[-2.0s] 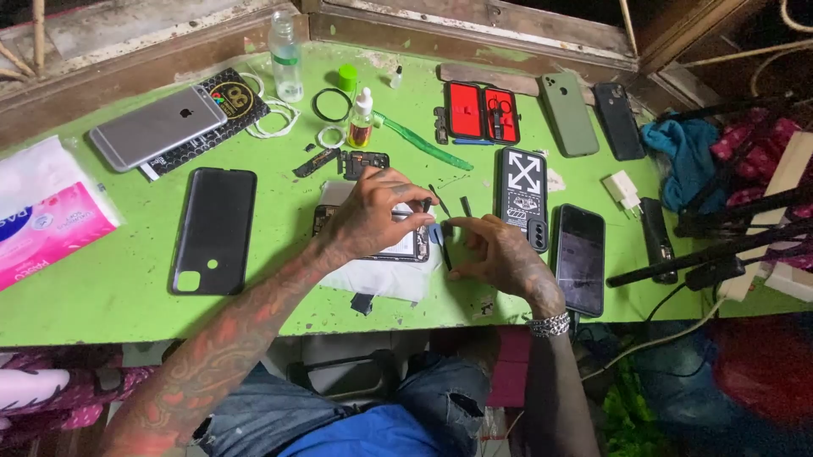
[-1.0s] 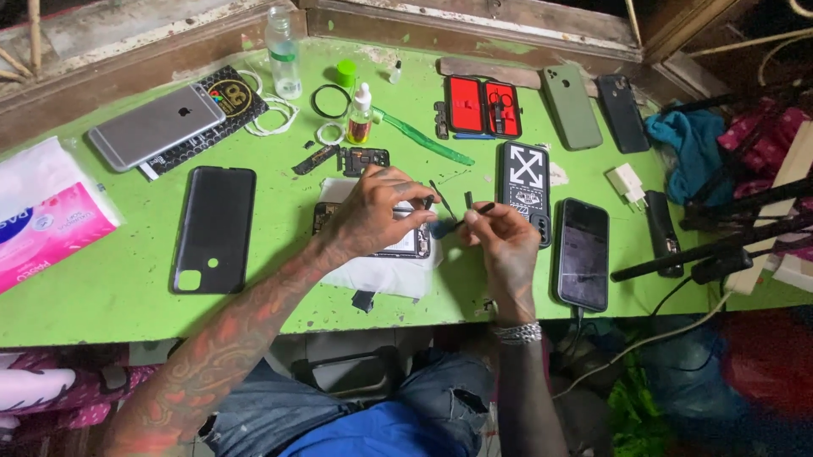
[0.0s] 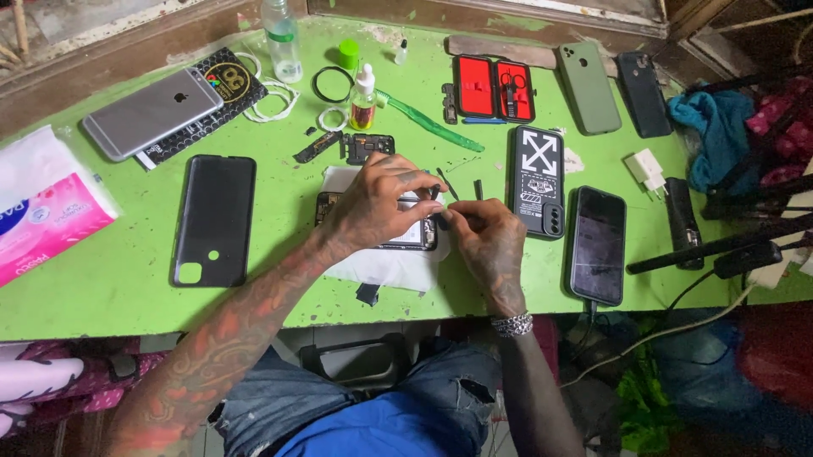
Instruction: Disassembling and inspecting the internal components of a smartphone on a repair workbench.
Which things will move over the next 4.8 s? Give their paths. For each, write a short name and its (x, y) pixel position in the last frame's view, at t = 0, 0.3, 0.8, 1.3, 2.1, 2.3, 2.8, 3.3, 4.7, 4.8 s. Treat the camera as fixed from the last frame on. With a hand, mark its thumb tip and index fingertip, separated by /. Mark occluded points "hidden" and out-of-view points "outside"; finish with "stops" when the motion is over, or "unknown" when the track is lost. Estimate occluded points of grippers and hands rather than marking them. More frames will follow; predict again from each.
left hand: (438, 204)/(440, 188) (442, 204)/(444, 184) (441, 199)/(457, 175) (435, 196)/(454, 168) (437, 196)/(447, 172) (436, 198)/(447, 174) (438, 199)/(449, 177) (442, 199)/(449, 185) (441, 201)/(443, 187) (439, 202)/(439, 188)
right hand: (446, 214)/(451, 208) (446, 221)/(441, 213) stops

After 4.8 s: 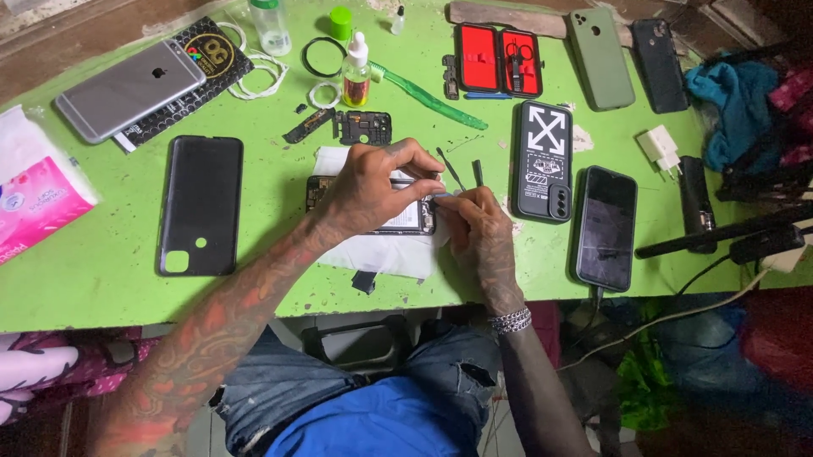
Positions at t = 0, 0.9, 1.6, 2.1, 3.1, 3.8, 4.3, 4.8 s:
left hand: (437, 185)/(437, 170) (441, 173)/(455, 158) (444, 182)/(439, 169) (445, 188)/(428, 174) (440, 180)/(445, 166) (441, 185)/(420, 171) (436, 168)/(426, 153) (425, 162)/(424, 144)
right hand: (447, 207)/(436, 201) (442, 207)/(436, 202) (444, 207)/(436, 203) (443, 206)/(437, 202) (444, 205)/(437, 201) (444, 207)/(436, 200) (476, 199)/(469, 193) (477, 206)/(476, 200)

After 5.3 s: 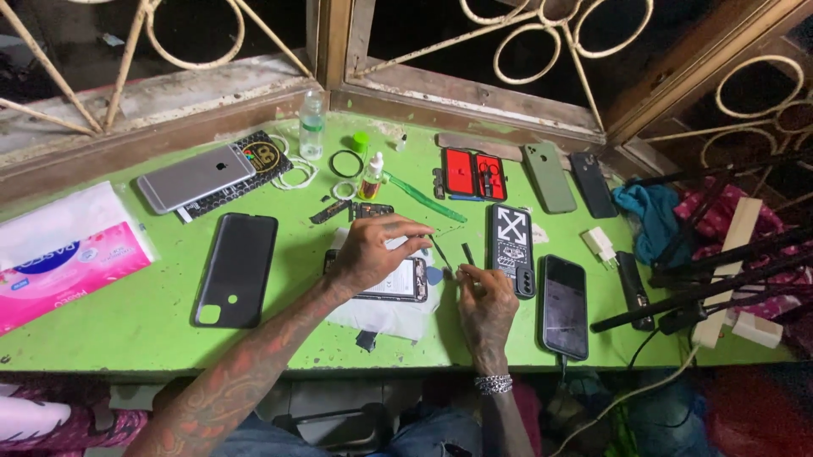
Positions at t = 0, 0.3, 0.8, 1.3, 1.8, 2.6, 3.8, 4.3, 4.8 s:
green toothbrush: (424, 201) (424, 201) (424, 201) (424, 201) (424, 201) (424, 201) (424, 201) (424, 201) (417, 182)
left hand: (426, 242)/(429, 233) (421, 228)/(418, 215) (421, 228)/(416, 208) (401, 236)/(405, 229) (397, 229)/(403, 222) (363, 260)/(368, 249) (364, 251)/(368, 239) (327, 152)/(302, 119) (331, 148)/(306, 121)
right hand: (461, 275)/(463, 269) (458, 262)/(463, 254) (431, 234)/(433, 222) (457, 256)/(459, 247) (457, 257)/(458, 249) (417, 242)/(420, 239) (411, 243)/(409, 236) (394, 182)/(399, 170) (416, 204)/(417, 194)

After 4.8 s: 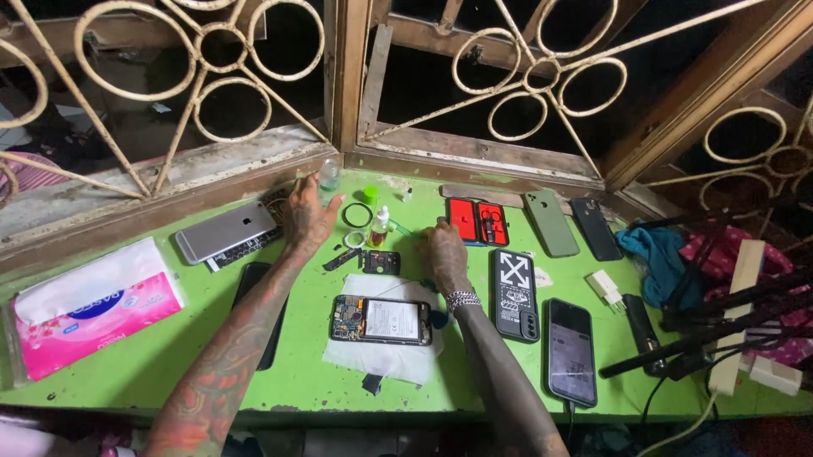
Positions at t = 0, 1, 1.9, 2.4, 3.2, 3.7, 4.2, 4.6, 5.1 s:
clear bottle with green label: (327, 185) (380, 256) (346, 188) (327, 179) stops
green toothbrush: (413, 232) (465, 337) (468, 351) (464, 339) (456, 340) (447, 341) (449, 346) (453, 345) (451, 354)
left hand: (342, 201)/(320, 178) (360, 249)/(392, 237) (356, 214)/(345, 178) (341, 197)/(322, 178) (344, 212)/(330, 200) (395, 335)/(393, 322) stops
right hand: (421, 249)/(422, 240) (444, 322)/(452, 306) (469, 329)/(464, 313) (460, 353)/(459, 332) (466, 357)/(467, 333) (462, 351)/(463, 335) (465, 358)/(464, 340) (476, 362)/(474, 346) (467, 372)/(465, 355)

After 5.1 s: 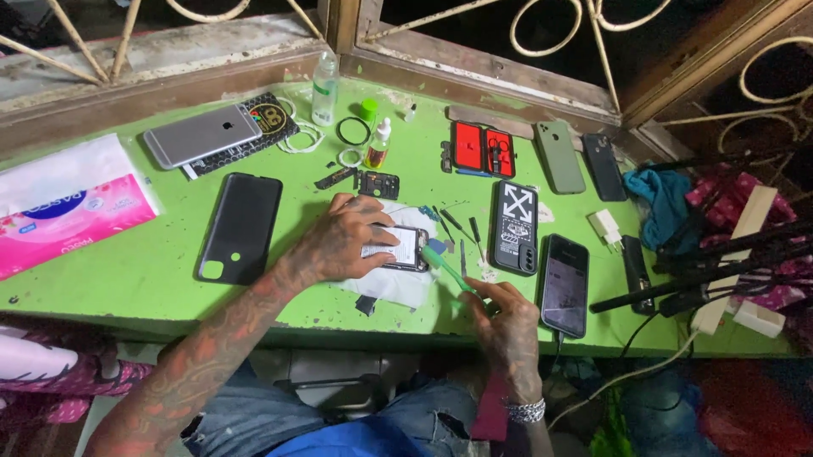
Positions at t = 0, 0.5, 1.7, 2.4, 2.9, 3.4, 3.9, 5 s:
opened smartphone with exposed battery: (379, 246) (379, 246) (379, 246) (379, 246) (379, 246) (388, 232) (394, 242) (377, 255)
green toothbrush: (456, 275) (454, 287) (462, 269) (431, 163) (430, 165) (439, 174) stops
left hand: (391, 259)/(390, 248) (392, 260)/(394, 244) (386, 271)/(393, 241) (387, 270)/(391, 243) (387, 268)/(392, 240) (395, 260)/(396, 223) (377, 219)/(376, 200) (378, 236)/(376, 217)
right hand: (464, 298)/(463, 282) (463, 310)/(468, 290) (467, 295)/(466, 278) (441, 172)/(438, 167) (435, 184)/(440, 169) (412, 229)/(434, 216) (415, 210)/(424, 197) (408, 238)/(427, 231)

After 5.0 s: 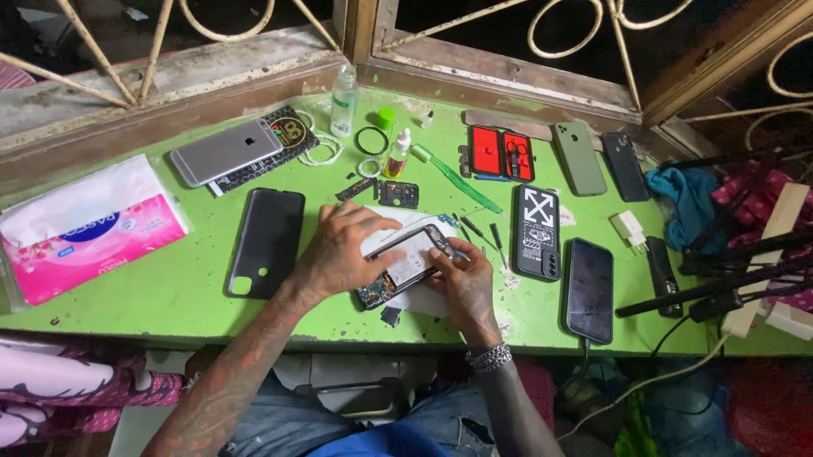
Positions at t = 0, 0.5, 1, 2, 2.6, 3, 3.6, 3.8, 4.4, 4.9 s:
small blue circuit board: (448, 220) (448, 220) (448, 220) (442, 220) (448, 216) (439, 234) (438, 245) (436, 245) (431, 243) (429, 242)
left hand: (402, 248)/(399, 228) (410, 304)/(415, 253) (400, 295)/(414, 251) (408, 243)/(417, 231) (439, 222)/(445, 216) (430, 229)/(428, 229) (429, 234)/(422, 235) stops
right hand: (431, 248)/(448, 239) (428, 253)/(446, 242) (431, 272)/(446, 245) (447, 224)/(444, 220) (449, 222)/(451, 219) (435, 238)/(438, 232) (439, 255)/(444, 241) (443, 254)/(444, 241) (440, 256)/(439, 240) (439, 255)/(435, 241)

